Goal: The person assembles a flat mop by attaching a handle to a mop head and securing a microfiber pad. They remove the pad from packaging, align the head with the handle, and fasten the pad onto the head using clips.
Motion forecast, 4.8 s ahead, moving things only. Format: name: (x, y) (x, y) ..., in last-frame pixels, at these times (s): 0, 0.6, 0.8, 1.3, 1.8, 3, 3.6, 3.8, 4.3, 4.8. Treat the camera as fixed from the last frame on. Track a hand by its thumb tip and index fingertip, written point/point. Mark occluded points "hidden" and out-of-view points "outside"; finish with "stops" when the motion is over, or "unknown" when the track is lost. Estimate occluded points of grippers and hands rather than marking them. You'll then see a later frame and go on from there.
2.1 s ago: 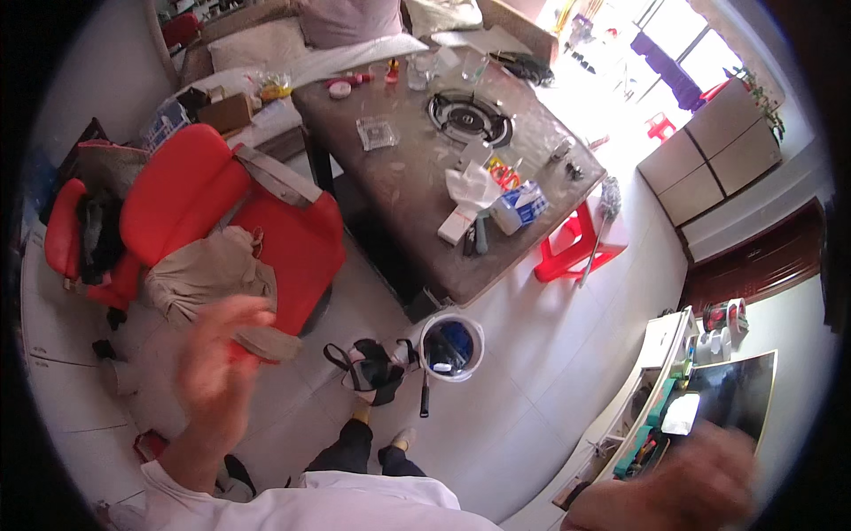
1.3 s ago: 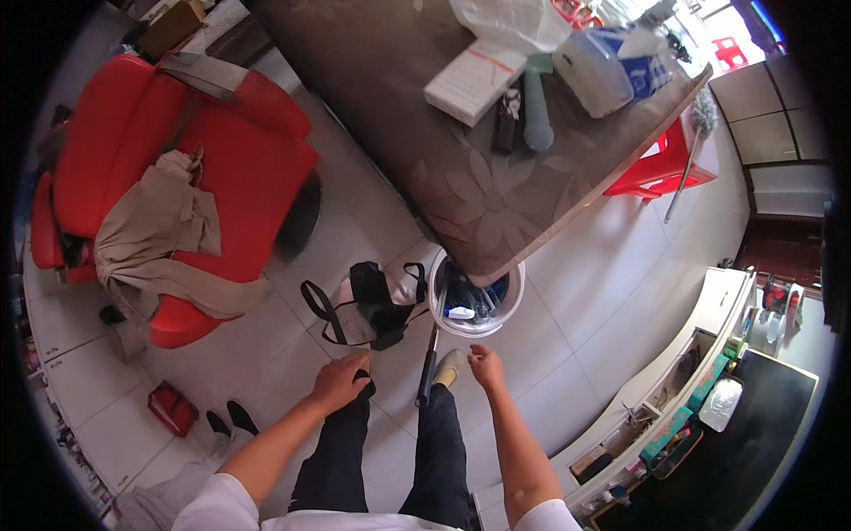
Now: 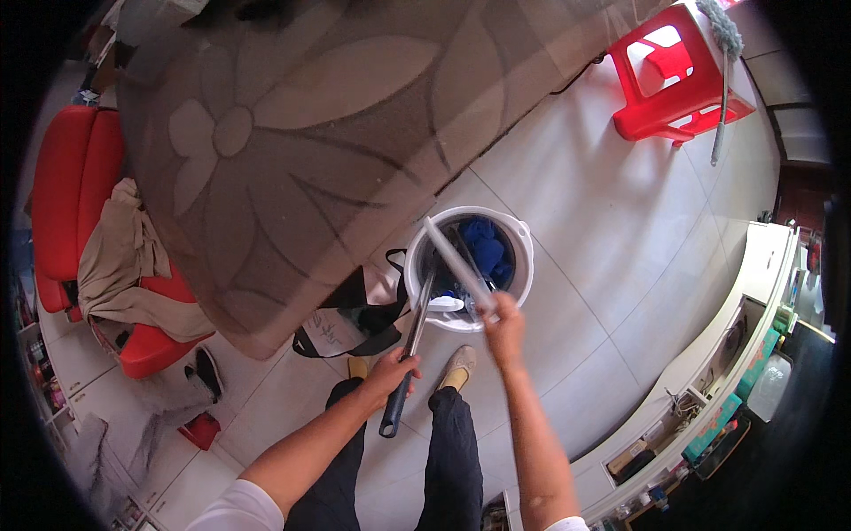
metal mop pole with black grip: (418, 332) (413, 347) (413, 349) (401, 380) (340, 440) (490, 440) (504, 438) (508, 427) (603, 348) (653, 464)
flat mop head with gray pad: (463, 265) (463, 265) (463, 265) (463, 265) (463, 265) (463, 265) (475, 275) (483, 288) (515, 372) (472, 530)
clear plastic wrapper: (463, 265) (463, 265) (463, 265) (463, 265) (463, 265) (463, 265) (467, 273) (475, 288) (491, 342) (471, 462)
left hand: (417, 357)/(416, 359) (412, 375)/(411, 382) (408, 384)/(408, 392) (387, 440)/(394, 439) (334, 509)/(347, 509) (424, 398)/(421, 373) (478, 306)/(481, 303) (476, 293)/(482, 288) (451, 361)/(446, 322) (287, 491)/(269, 432)
right hand: (486, 310)/(488, 299) (461, 315)/(461, 295) (459, 304)/(462, 296) (468, 309)/(471, 304) (400, 392)/(405, 367) (477, 486)/(484, 483) (479, 480)/(484, 475) (484, 473)/(487, 473) (528, 409)/(542, 390) (570, 492)/(579, 478)

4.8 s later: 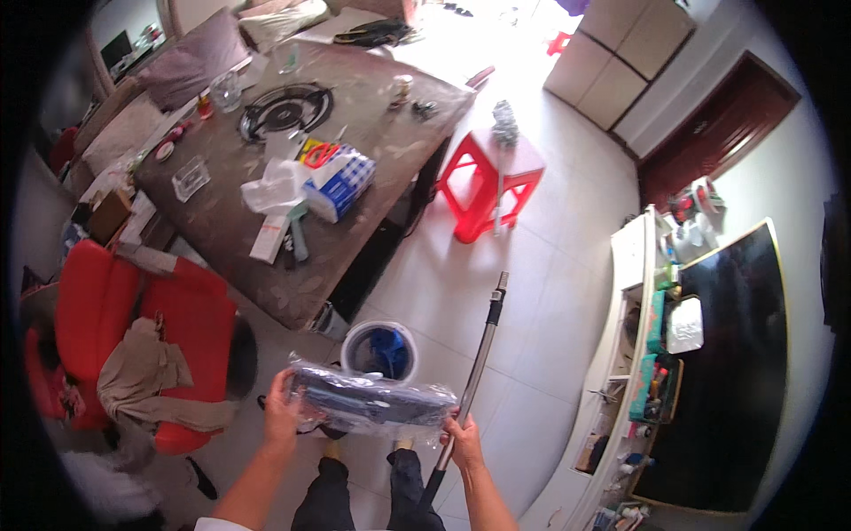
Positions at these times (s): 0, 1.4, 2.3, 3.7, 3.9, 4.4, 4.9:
metal mop pole with black grip: (473, 382) (526, 412) (241, 418) (262, 492) (235, 491) (271, 492) (216, 498)
flat mop head with gray pad: (372, 402) (198, 410) (246, 465) (264, 448) (216, 422) (238, 435) (193, 466)
clear plastic wrapper: (378, 402) (427, 378) (303, 519) (376, 454) (394, 429) (295, 487) (236, 507)
left hand: (305, 391)/(298, 371) (158, 443)/(157, 423) (261, 485)/(263, 469) (242, 476)/(250, 462) (197, 470)/(210, 456) (247, 486)/(250, 472) (224, 508)/(226, 493)
right hand: (446, 419)/(450, 413) (512, 402)/(521, 396) (299, 488)/(300, 478) (382, 446)/(379, 443) (406, 437)/(402, 434) (312, 474)/(307, 474) (243, 494)/(248, 492)

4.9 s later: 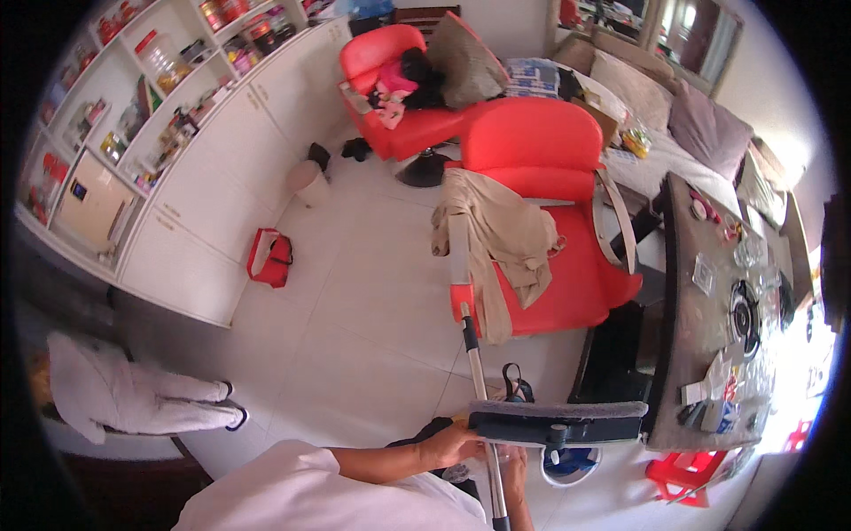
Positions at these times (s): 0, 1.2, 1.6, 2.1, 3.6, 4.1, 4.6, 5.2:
metal mop pole with black grip: (485, 418) (289, 207) (292, 156) (306, 123) (289, 89) (299, 81) (309, 102) (303, 130)
flat mop head with gray pad: (558, 423) (316, 191) (318, 134) (327, 103) (292, 72) (301, 66) (313, 86) (314, 114)
clear plastic wrapper: (503, 454) hidden hidden hidden (286, 136) (299, 143) (309, 165) (306, 169)
left hand: (484, 435)/(498, 429) (288, 208)/(299, 210) (292, 153)/(301, 154) (306, 119)/(315, 120) (284, 84)/(287, 89) (291, 76)/(295, 80) (299, 97)/(305, 101) (292, 127)/(300, 126)
right hand: (507, 446)/(499, 442) (304, 275)/(307, 273) (308, 212)/(311, 211) (337, 174)/(343, 174) (286, 131)/(293, 136) (300, 142)/(308, 138) (308, 168)/(313, 162) (302, 172)/(308, 167)

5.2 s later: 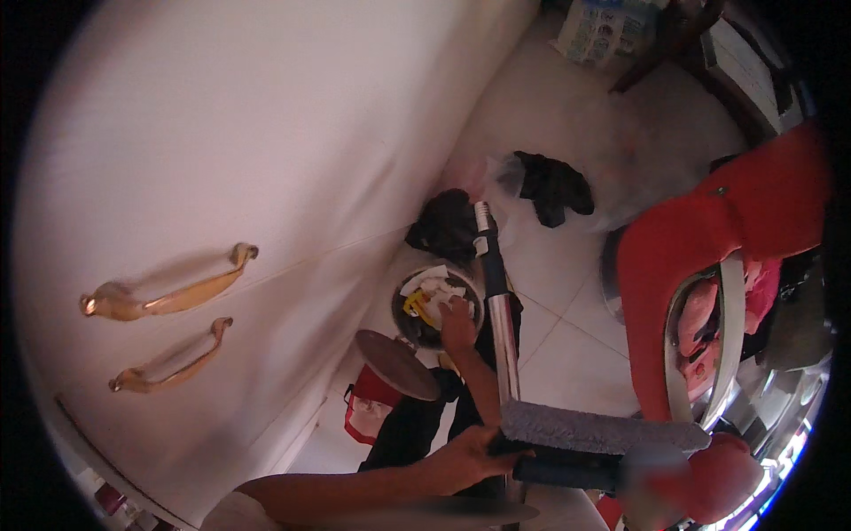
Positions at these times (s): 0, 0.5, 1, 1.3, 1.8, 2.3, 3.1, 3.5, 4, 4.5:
metal mop pole with black grip: (507, 372) (506, 367) (485, 359) (456, 344) (519, 421) outside outside hidden outside outside
flat mop head with gray pad: (598, 446) (588, 442) (570, 435) (546, 414) (593, 489) outside hidden hidden outside outside
left hand: (504, 472)/(528, 453) (510, 452)/(521, 450) (492, 443)/(504, 430) (451, 429)/(464, 394) (494, 493)/(510, 470) outside unknown
right hand: (438, 316)/(448, 291) (428, 321)/(437, 300) (433, 305)/(442, 288) (427, 298)/(436, 282) (479, 399)/(487, 380) outside outside unknown

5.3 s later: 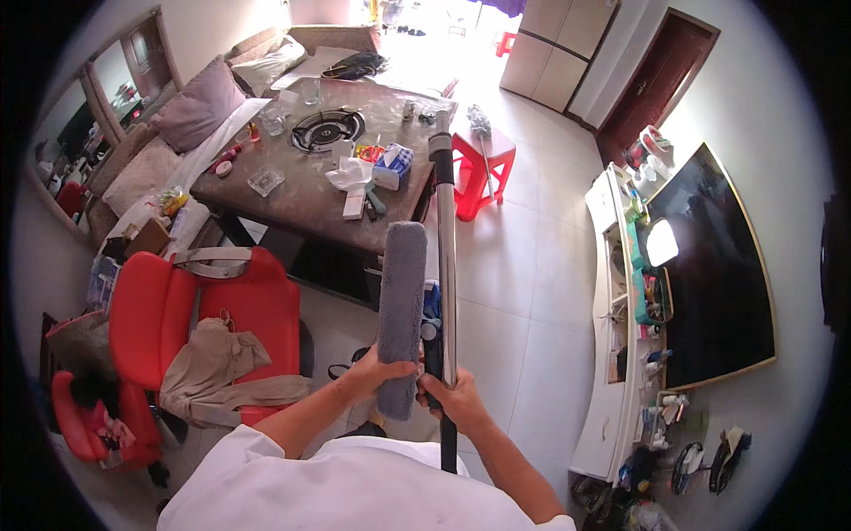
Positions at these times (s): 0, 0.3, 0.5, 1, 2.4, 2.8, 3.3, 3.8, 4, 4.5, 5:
metal mop pole with black grip: (448, 299) (457, 279) (463, 275) (458, 254) (583, 262) (588, 262) (577, 258) (535, 267) (487, 232) (477, 238) (459, 256)
flat mop head with gray pad: (403, 319) (420, 316) (426, 314) (419, 282) (451, 293) (443, 271) (436, 267) (412, 237) (427, 256) (420, 272) (404, 298)
left hand: (414, 367)/(418, 349) (446, 360)/(442, 346) (459, 352)/(455, 339) (430, 332)/(421, 327) (455, 314)/(458, 312) (475, 303)/(475, 314) (473, 303)/(480, 304) (456, 311)/(444, 311) (459, 326)/(444, 321) (436, 364)/(405, 330) (428, 353)/(402, 311)
right hand: (423, 375)/(422, 374) (456, 365)/(448, 357) (468, 360)/(466, 357) (456, 348)/(462, 330) (502, 331)/(510, 318) (503, 318)/(513, 308) (501, 313)/(503, 313) (489, 316)/(491, 302) (453, 317)/(458, 294) (442, 319)/(445, 301) (434, 337)/(434, 315)

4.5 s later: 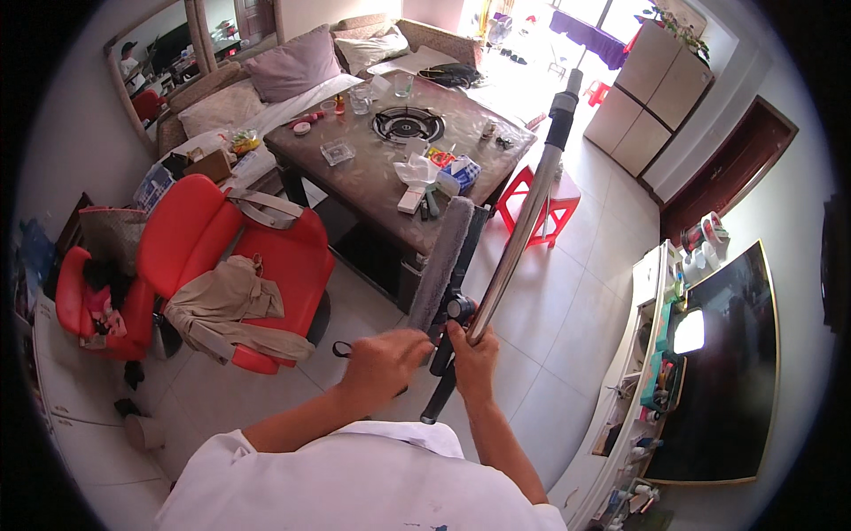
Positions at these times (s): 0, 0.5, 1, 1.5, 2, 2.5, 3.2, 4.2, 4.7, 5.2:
metal mop pole with black grip: (509, 259) (487, 270) (470, 275) (466, 279) (480, 284) (499, 290) (490, 276) (484, 381) (471, 378) (464, 383)
flat mop head with gray pad: (447, 272) (424, 291) (418, 292) (431, 288) (442, 281) (455, 275) (444, 271) (367, 230) (365, 219) (383, 212)
left hand: (430, 359)/(414, 318) (428, 347)/(419, 304) (430, 332)/(418, 304) (434, 330)/(415, 296) (441, 323)/(427, 286) (454, 305)/(439, 278) (454, 300)/(440, 269) (374, 212)/(384, 214) (376, 214)/(380, 211) (401, 228)/(392, 209)
right hand: (452, 322)/(461, 307) (439, 334)/(446, 316) (437, 339)/(441, 316) (439, 338)/(441, 330) (451, 331)/(451, 329) (479, 305)/(474, 305) (465, 311)/(467, 294) (498, 424)/(499, 406) (485, 422)/(480, 406) (489, 419)/(454, 426)

